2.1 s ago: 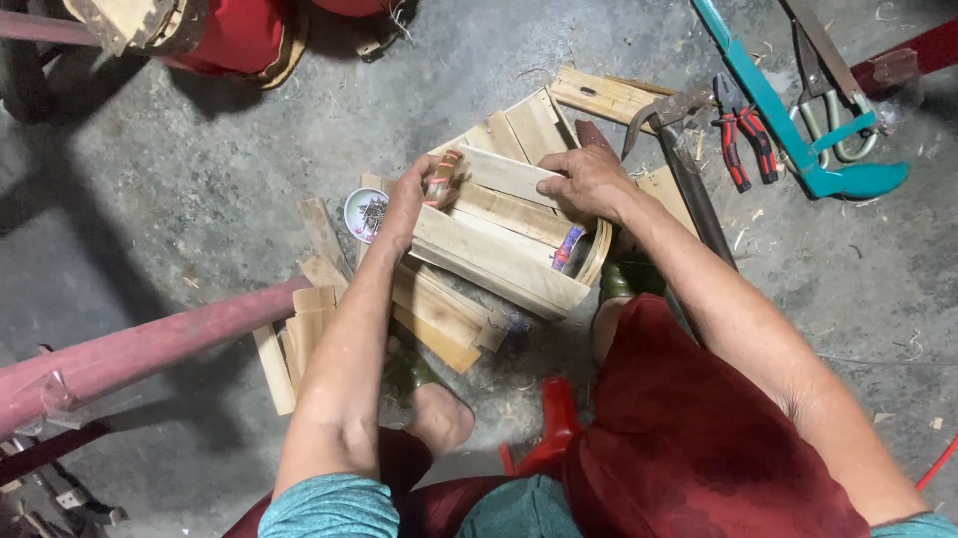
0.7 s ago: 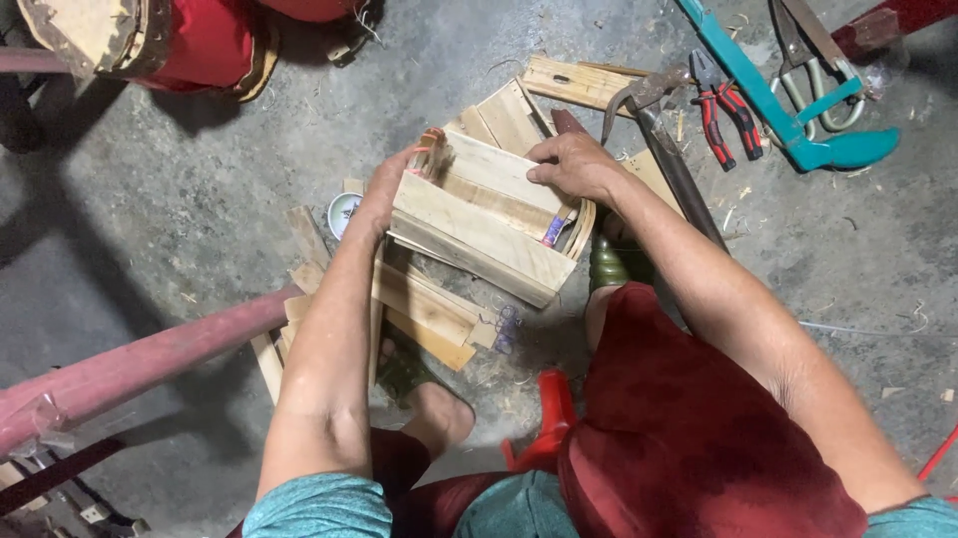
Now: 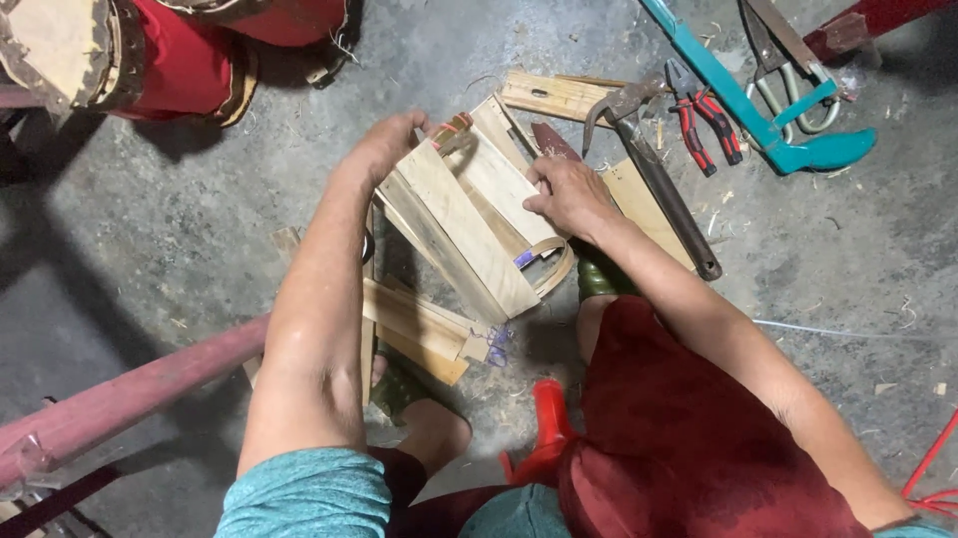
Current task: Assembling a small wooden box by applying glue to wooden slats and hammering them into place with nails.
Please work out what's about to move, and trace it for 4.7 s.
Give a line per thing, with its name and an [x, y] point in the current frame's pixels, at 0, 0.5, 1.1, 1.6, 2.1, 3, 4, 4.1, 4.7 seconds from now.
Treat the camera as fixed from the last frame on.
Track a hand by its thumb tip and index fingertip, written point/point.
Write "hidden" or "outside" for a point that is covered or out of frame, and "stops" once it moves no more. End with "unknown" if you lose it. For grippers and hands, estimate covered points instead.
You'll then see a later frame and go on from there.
curved wooden slat frame with hoops: [467, 221] [471, 230] [457, 216] [455, 211] [432, 213] [424, 172] [438, 160] [440, 158] [429, 148]
pale wooden slat: [506, 194] [516, 206] [511, 194] [511, 192] [491, 200] [465, 221] [459, 218] [467, 210] [464, 192]
left hand: [439, 156]/[432, 146] [429, 169]/[428, 145] [328, 244]/[327, 234] [506, 269]/[549, 255] [449, 271]/[501, 258] [433, 267]/[407, 254] [413, 233]/[407, 226] [406, 228]/[403, 222] [410, 237]/[419, 234]
right hand: [529, 206]/[530, 184] [457, 141]/[467, 129] [463, 127]/[463, 134] [465, 122]/[461, 128] [476, 126]/[467, 130] [502, 151]/[510, 145] [526, 159]/[523, 123] [520, 157]/[518, 137] [513, 141]/[510, 128]

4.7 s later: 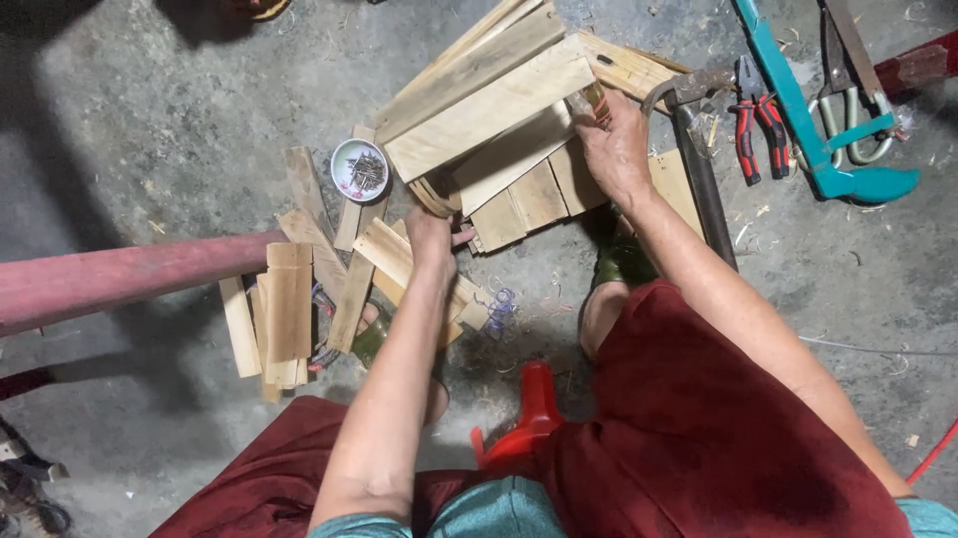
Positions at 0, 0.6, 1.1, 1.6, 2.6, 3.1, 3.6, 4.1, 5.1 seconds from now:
curved wooden slat frame with hoops: [486, 105] [488, 97] [504, 110] [499, 105] [492, 108] [491, 100] [490, 83] [482, 86] [472, 83]
pale wooden slat: [512, 158] [519, 157] [520, 164] [516, 164] [501, 181] [522, 164] [509, 152] [495, 159] [484, 156]
left hand: [444, 195]/[452, 195] [453, 210]/[446, 191] [452, 201]/[450, 191] [445, 201]/[445, 189] [591, 147]/[556, 146] [477, 221]/[446, 217] [442, 175]/[426, 170] [554, 174]/[553, 158] [556, 185]/[552, 185]
right hand: [579, 115]/[578, 100] [585, 104]/[580, 95] [591, 117]/[595, 121] [586, 124]/[590, 126] [579, 138]/[587, 124] [577, 134]/[586, 111] [575, 145]/[580, 135] [575, 153]/[582, 129] [589, 125]/[603, 94]

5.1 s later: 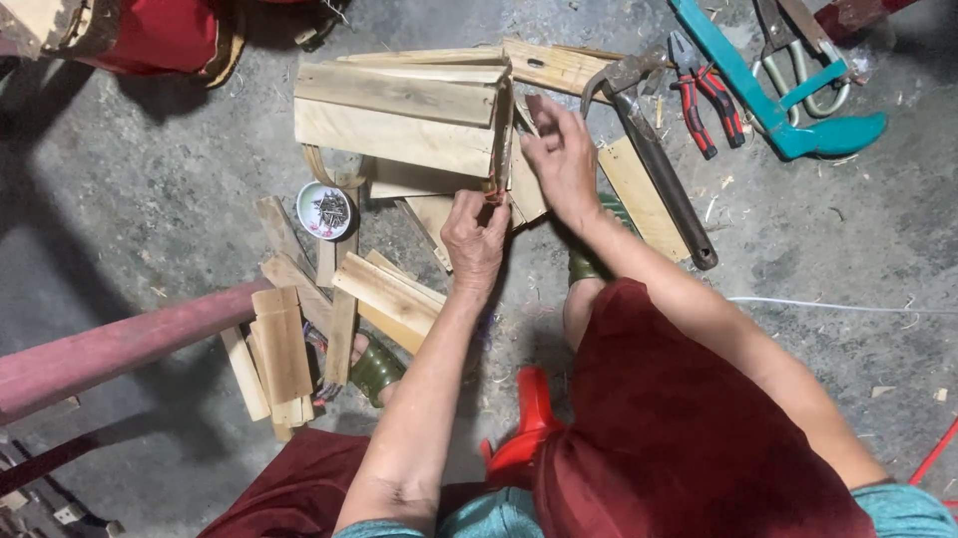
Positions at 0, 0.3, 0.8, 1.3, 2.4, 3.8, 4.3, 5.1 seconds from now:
curved wooden slat frame with hoops: [404, 120] [409, 124] [406, 137] [404, 129] [405, 131] [397, 139] [396, 142] [402, 154]
claw hammer: [653, 157] [653, 157] [653, 157] [653, 157] [646, 134] [552, 187] [559, 180] [567, 187]
left hand: [504, 199]/[500, 200] [508, 209]/[500, 206] [507, 207]/[500, 214] [505, 203]/[495, 208] [513, 197]/[502, 209] [510, 199]/[501, 217] [511, 199]/[499, 226] [512, 207]/[506, 220]
right hand: [526, 137]/[535, 106] [500, 128]/[504, 99] [501, 125]/[496, 102] [510, 136]/[500, 106] [631, 149]/[652, 133] [556, 206]/[551, 171] [553, 205]/[549, 165] [565, 214]/[567, 174]

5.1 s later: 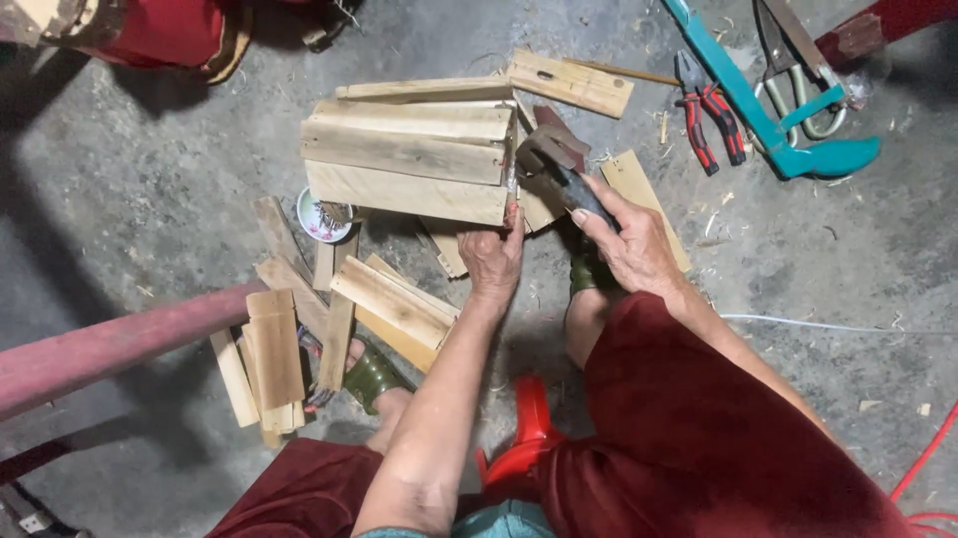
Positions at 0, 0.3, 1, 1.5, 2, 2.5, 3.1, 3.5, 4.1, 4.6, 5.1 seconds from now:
curved wooden slat frame with hoops: [410, 154] [407, 151] [407, 147] [412, 154] [419, 145] [424, 149] [423, 140] [417, 131] [421, 131] [421, 167] [413, 126]
claw hammer: [581, 194] [573, 197] [554, 201] [577, 203] [672, 109] [665, 143] stops
left hand: [519, 212]/[512, 224] [518, 210]/[510, 216] [518, 207]/[513, 212] [516, 210]/[511, 210] [517, 210]/[512, 227] [520, 213]/[509, 218] [449, 241]/[426, 219] [481, 225]/[474, 222] [388, 194]/[377, 165] [399, 243]/[390, 224] [386, 209]/[394, 206]
right hand: [577, 221]/[579, 181] [568, 221]/[570, 181] [563, 223]/[564, 183] [570, 226]/[571, 185] [662, 132]/[681, 86] [520, 150]/[541, 66] [512, 127]/[517, 111] [504, 114]/[515, 105] [507, 123]/[509, 107] [501, 156]/[513, 156] [595, 108]/[589, 106]

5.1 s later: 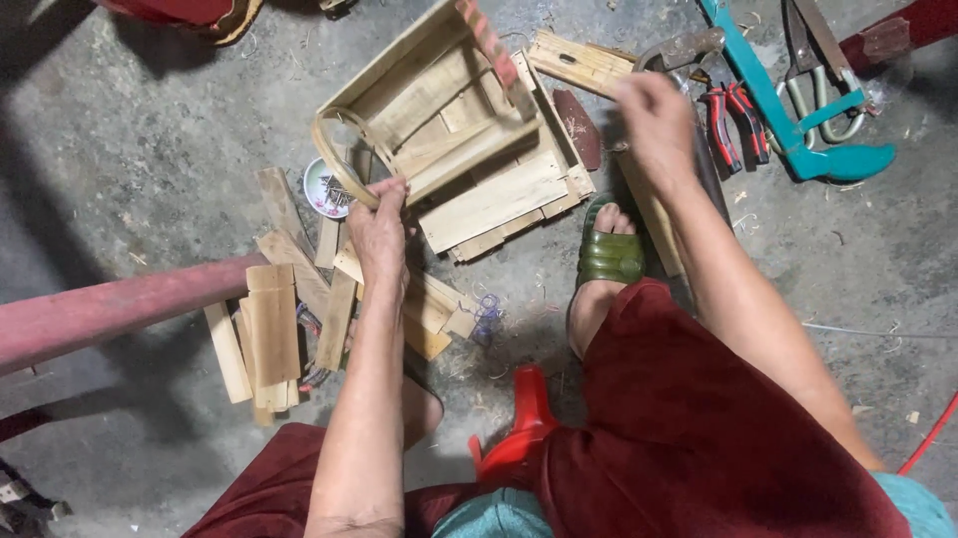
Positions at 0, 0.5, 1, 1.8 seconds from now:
claw hammer: [696, 131] [694, 137] [716, 136] outside
pale wooden slat: [494, 202] [494, 202] [521, 214] [571, 340]
left hand: [398, 187]/[406, 185] [400, 177]/[400, 183] [516, 234]/[500, 208] [556, 282]/[544, 239]
right hand: [620, 93]/[613, 91] [695, 188]/[719, 169] [713, 162]/[679, 127] outside

